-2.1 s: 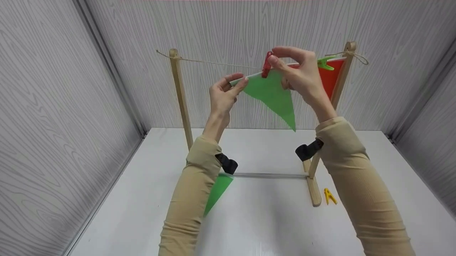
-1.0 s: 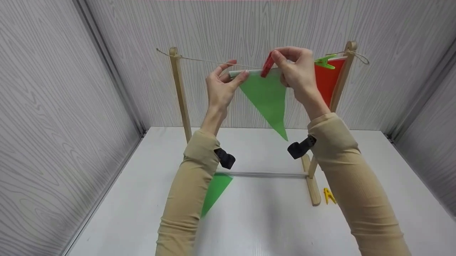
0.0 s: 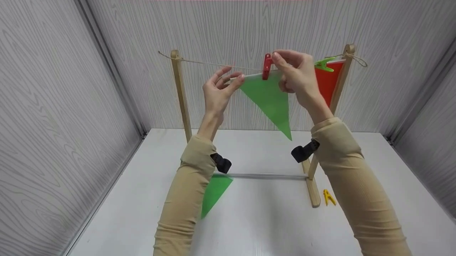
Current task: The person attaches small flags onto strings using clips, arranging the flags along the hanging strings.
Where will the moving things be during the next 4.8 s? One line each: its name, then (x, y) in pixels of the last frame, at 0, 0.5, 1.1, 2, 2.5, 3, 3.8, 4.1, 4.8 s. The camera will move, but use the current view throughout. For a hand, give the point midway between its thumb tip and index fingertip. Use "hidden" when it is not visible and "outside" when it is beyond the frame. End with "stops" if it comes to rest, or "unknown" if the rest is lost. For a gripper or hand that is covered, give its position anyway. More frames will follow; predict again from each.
green triangular flag: (215, 189) (215, 189) (215, 189) (240, 194) (251, 197) (256, 200) (258, 197) stops
left hand: (234, 70) (221, 95) (217, 158) (231, 187) (241, 185) (237, 179) (233, 178) stops
right hand: (268, 52) (272, 55) (280, 85) (253, 181) (254, 180) (255, 185) (257, 182) stops

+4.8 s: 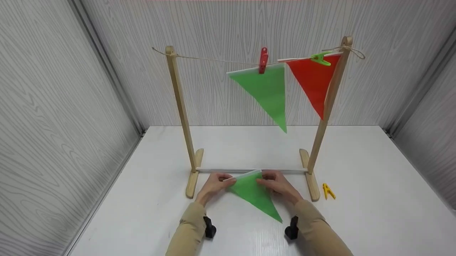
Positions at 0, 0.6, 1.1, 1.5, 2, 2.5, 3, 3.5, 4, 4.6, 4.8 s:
green triangular flag: (256, 191) (255, 191) (253, 186) (254, 187) (254, 187) (253, 187) (254, 187) (254, 187) (253, 183) (234, 163) (230, 151)
yellow clothespin: (328, 191) (328, 191) (328, 191) (328, 191) (328, 191) (328, 191) (327, 190) (329, 181) (332, 174) (313, 165) (306, 162)
left hand: (232, 177) (232, 178) (231, 177) (231, 177) (230, 178) (231, 178) (230, 178) (231, 177) (230, 173) (214, 150) (208, 138)
right hand: (253, 176) (255, 176) (274, 174) (304, 173) (325, 183) (325, 189) (326, 191) (329, 181) (333, 167) (314, 159) (308, 156)

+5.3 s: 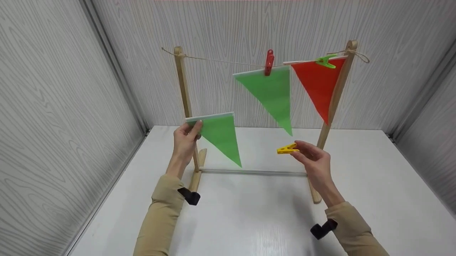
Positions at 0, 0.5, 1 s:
green triangular flag: (222, 134) (213, 121) (210, 101)
yellow clothespin: (287, 149) (265, 127) (248, 95)
left hand: (200, 120) (191, 101) (186, 83)
right hand: (292, 143) (269, 122) (253, 90)

